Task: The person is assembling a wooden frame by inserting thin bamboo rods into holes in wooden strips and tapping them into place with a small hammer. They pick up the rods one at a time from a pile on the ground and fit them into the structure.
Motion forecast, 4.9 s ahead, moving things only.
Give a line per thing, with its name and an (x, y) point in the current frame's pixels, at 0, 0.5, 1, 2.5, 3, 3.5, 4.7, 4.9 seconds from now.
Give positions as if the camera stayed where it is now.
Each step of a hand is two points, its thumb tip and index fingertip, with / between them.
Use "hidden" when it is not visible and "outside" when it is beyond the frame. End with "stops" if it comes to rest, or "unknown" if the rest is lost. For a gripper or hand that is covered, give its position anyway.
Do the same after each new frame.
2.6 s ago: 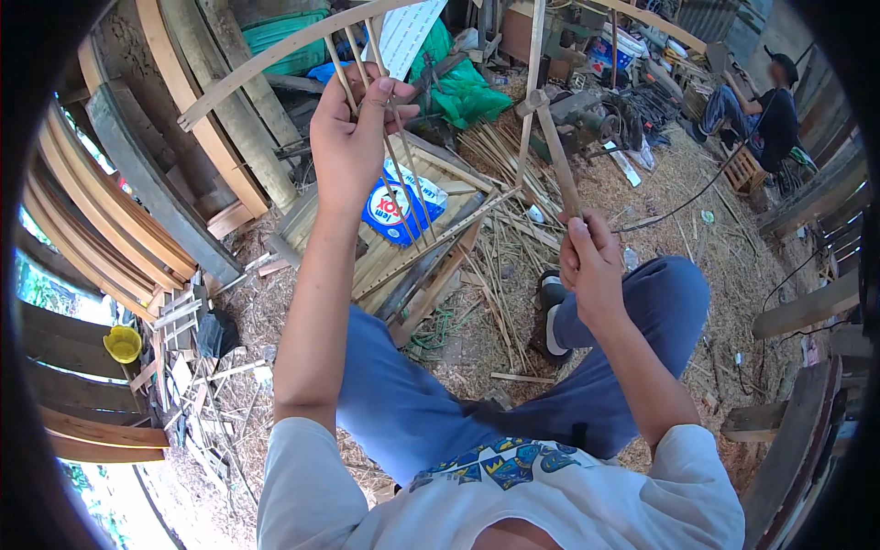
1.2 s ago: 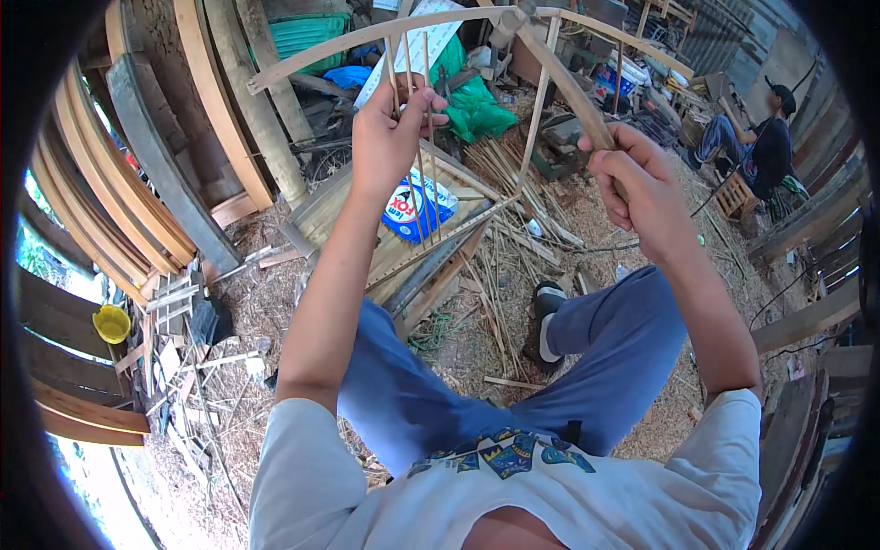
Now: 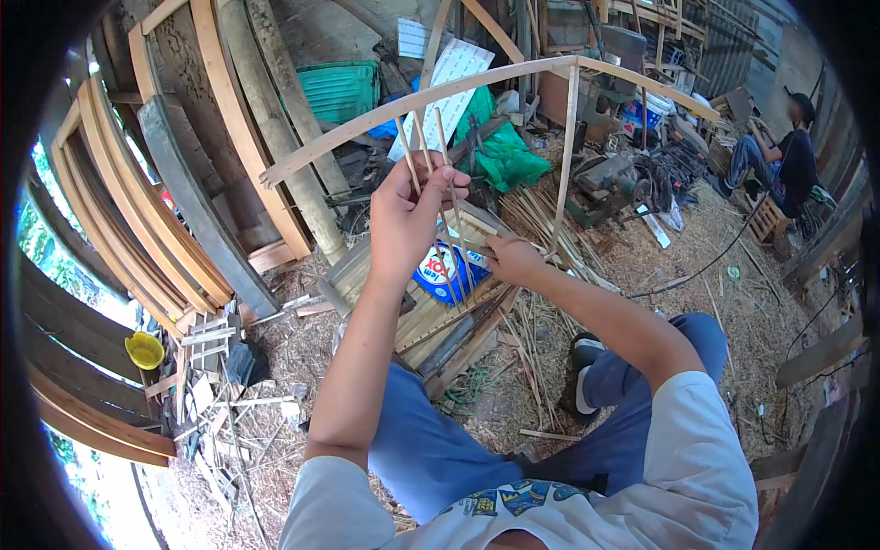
wooden frame with bamboo bars: (568, 151) (559, 152) (558, 159) (551, 168) (544, 177) (546, 166) (500, 172) (520, 172)
thin bamboo rod: (454, 199) (448, 205) (459, 200) (452, 200) (479, 207) (571, 175) hidden hidden
left hand: (442, 166)/(442, 160) (435, 157)/(436, 154) (431, 159)/(437, 151) (435, 161)/(445, 153) (435, 155)/(444, 145) (415, 155)/(429, 151) (369, 176)/(385, 149) (342, 173)/(357, 163)
right hand: (488, 256)/(491, 245) (462, 267)/(455, 262) (465, 266)/(468, 261) (467, 265)/(471, 260) (471, 246)/(491, 240) (582, 228)/(577, 215) (553, 275)/(557, 275) (558, 255)/(559, 259)

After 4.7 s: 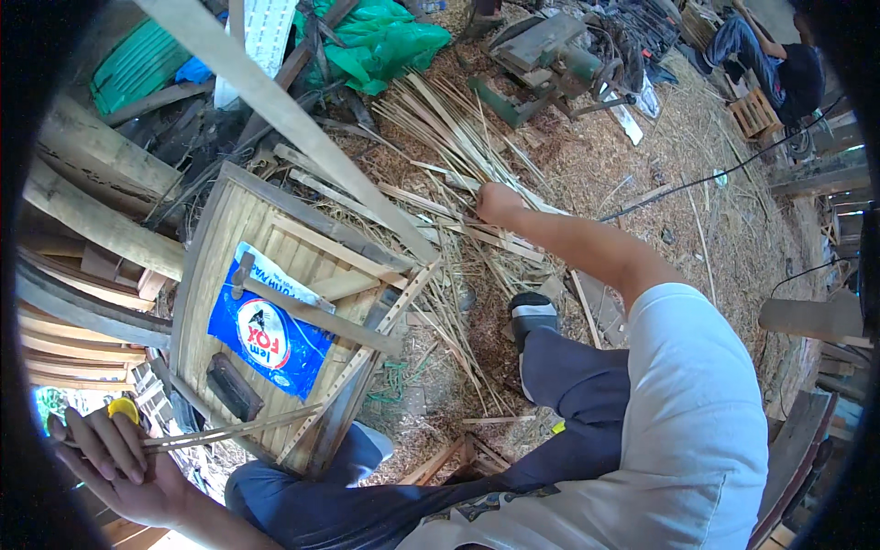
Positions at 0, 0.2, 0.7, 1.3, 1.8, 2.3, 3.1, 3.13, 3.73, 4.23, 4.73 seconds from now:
wooden frame with bamboo bars: (303, 131) (340, 120) (149, 480) (285, 252) (286, 125) (279, 129) (275, 144) (276, 143) (269, 168) (264, 178) (264, 184)
thin bamboo rod: hidden (480, 152) (584, 135) (492, 150) hidden hidden hidden hidden hidden hidden hidden
right hand: (481, 202)/(487, 200) (482, 184)/(485, 188) (520, 231)/(515, 222) (499, 172)/(503, 175) (463, 168)/(461, 161) (466, 158)/(468, 159) (469, 143)/(472, 142) (466, 143)/(470, 144) (465, 160)/(465, 162) (484, 153)/(484, 148) (472, 137)/(471, 134)

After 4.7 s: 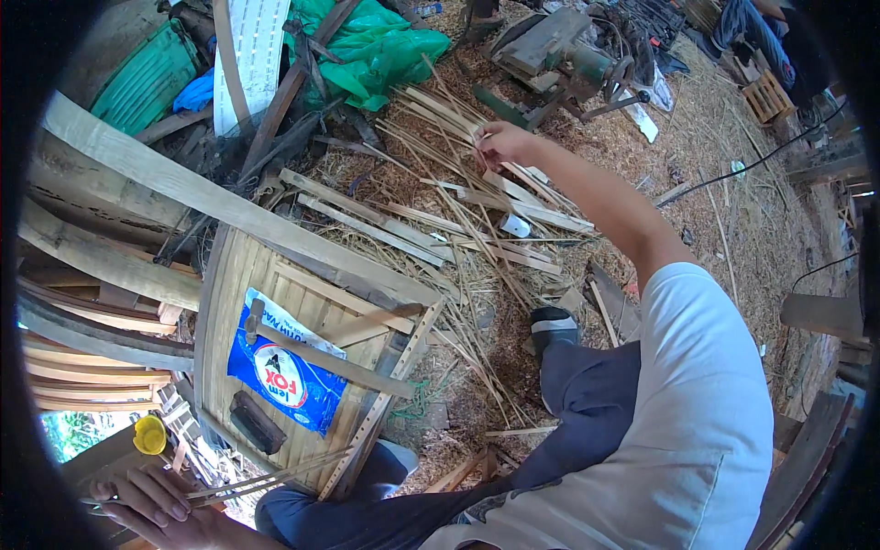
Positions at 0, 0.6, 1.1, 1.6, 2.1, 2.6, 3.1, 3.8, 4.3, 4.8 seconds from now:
wooden frame with bamboo bars: (261, 223) (265, 187) (132, 384) (157, 535) outside outside outside (156, 547) outside outside
thin bamboo rod: (465, 121) (467, 109) outside (279, 516) (238, 421) (234, 416) (231, 414) (201, 419) (190, 410) (175, 397)
left hand: (118, 509)/(94, 474) (109, 507)/(100, 475) (95, 472)/(92, 432) (98, 484)/(86, 443) (102, 487)/(89, 446) (103, 495)/(87, 455) (102, 492)/(89, 454) (101, 487)/(90, 452) (104, 494)/(93, 458) (108, 488)/(109, 463)
right hand: (475, 147)/(474, 145) (468, 121)/(467, 118) (599, 103)/(586, 54) (303, 515)/(281, 502) (297, 459)/(281, 456) (288, 452)/(276, 452) (292, 456)/(276, 452) (294, 481)/(291, 478) (272, 461)/(262, 451) (268, 454)/(267, 451)

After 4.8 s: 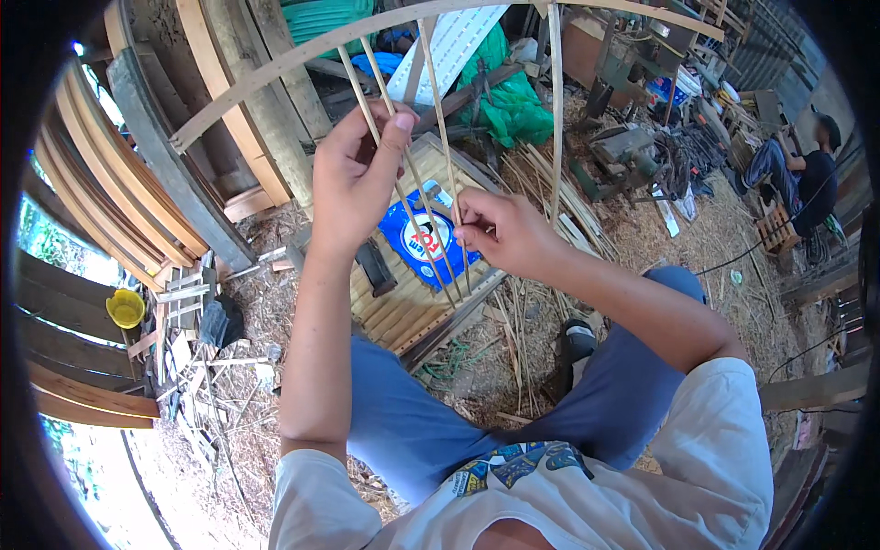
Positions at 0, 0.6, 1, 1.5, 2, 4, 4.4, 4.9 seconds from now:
wooden frame with bamboo bars: (558, 117) (549, 117) (532, 115) (535, 106) (548, 99) (564, 140) stops
thin bamboo rod: (447, 154) (422, 149) (421, 152) (415, 144) (425, 144) (430, 160) stops
left hand: (406, 115)/(410, 117) (398, 101)/(394, 93) (399, 103)/(393, 90) (410, 110)/(394, 103) (417, 114)/(404, 114) (400, 47)/(383, 26) (387, 48)/(375, 30) (378, 50)/(369, 32)
right hand: (461, 228)/(472, 218) (457, 231)/(461, 217) (458, 231)/(460, 217) (457, 233)/(456, 220) (438, 199)/(441, 198) (437, 185)/(437, 187) stops

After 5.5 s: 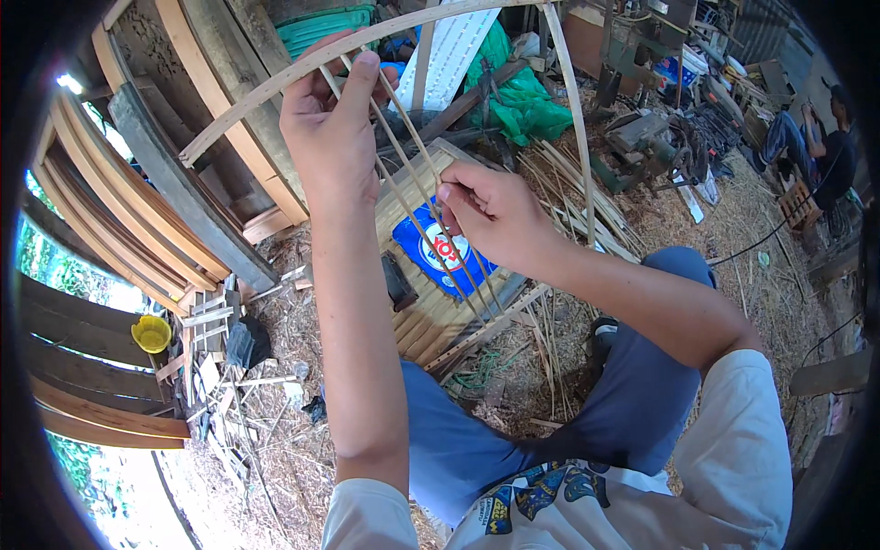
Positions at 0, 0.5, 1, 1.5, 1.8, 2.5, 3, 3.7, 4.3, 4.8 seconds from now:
small wooden-handled hammer: hidden hidden (485, 227) (524, 213) (566, 169) outside outside outside outside hidden
wooden frame with bamboo bars: (580, 131) (567, 97) (536, 89) (526, 94) (530, 79) (545, 87) stops
thin bamboo rod: (432, 168) (409, 166) (362, 189) (374, 183) (369, 170) (382, 170) (382, 176) (384, 182) stops
left hand: (369, 54)/(351, 37) (325, 41)/(301, 19) (253, 63)/(233, 44) (303, 41)/(298, 30) (308, 40)/(289, 18) (324, 41)/(308, 40) (325, 39)/(308, 67) stops
right hand: (443, 192)/(442, 194) (423, 190)/(425, 185) (503, 221)/(513, 214) (522, 213)/(524, 212) (607, 223)/(587, 235) outside outside outside outside outside

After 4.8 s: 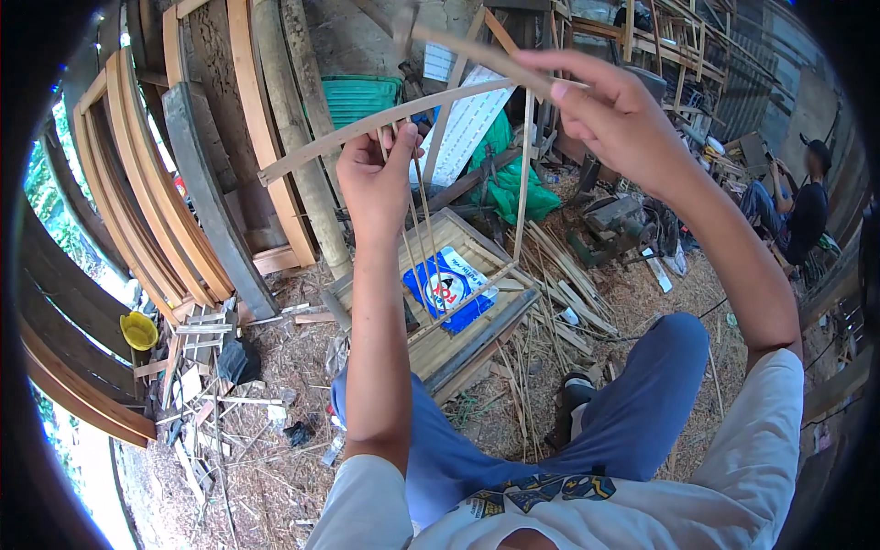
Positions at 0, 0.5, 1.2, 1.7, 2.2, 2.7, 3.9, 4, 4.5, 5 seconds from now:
small wooden-handled hammer: (484, 55) (497, 44) (514, 25) (486, 96) (519, 215) (453, 267) (463, 270) stops
wooden frame with bamboo bars: (525, 172) (529, 169) (532, 170) (530, 182) (517, 171) (518, 165) (512, 175) (495, 179) (455, 192) (458, 195)
thin bamboo rod: (426, 216) (429, 214) (429, 213) (429, 210) (418, 214) (410, 208) (418, 235) (406, 261) (405, 267) (419, 267)
left hand: (409, 123)/(394, 140) (410, 125)/(396, 141) (411, 124)/(397, 137) (411, 129)/(394, 143) (403, 162)/(403, 157) (401, 184)/(403, 179) (408, 214)/(412, 215) (389, 213)/(395, 219) (368, 213)/(384, 224) (377, 211)/(392, 224)
right hand: (551, 94)/(517, 69) (561, 86)/(527, 64) (568, 72)/(536, 44) (550, 112)/(519, 91) (537, 242)/(530, 239) (474, 274)/(471, 263) (575, 260)/(579, 262) (579, 273)/(581, 271) (554, 280)/(552, 277) (560, 271)/(560, 265)

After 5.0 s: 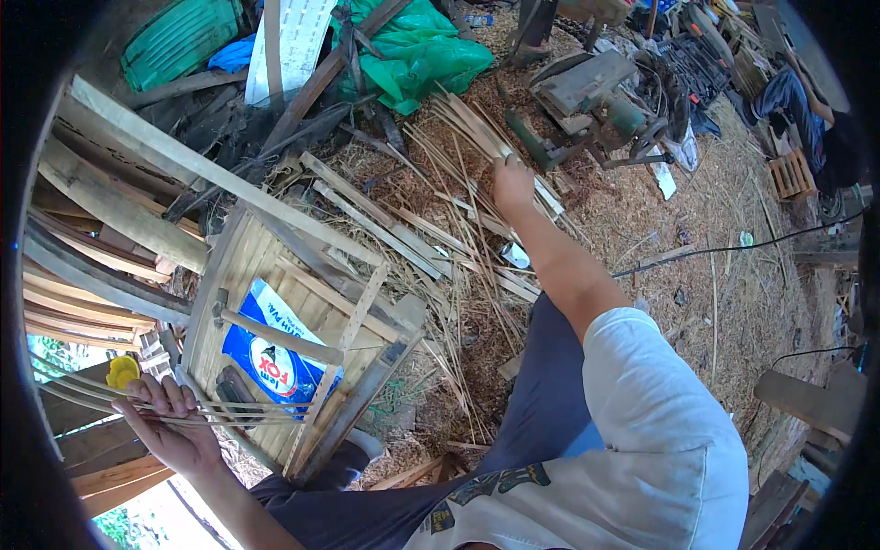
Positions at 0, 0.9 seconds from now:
thin bamboo rod: (206, 403) (205, 422)
left hand: (119, 397)/(142, 391) (124, 421)/(151, 413)
right hand: (501, 174)/(500, 163) (489, 94)/(487, 88)

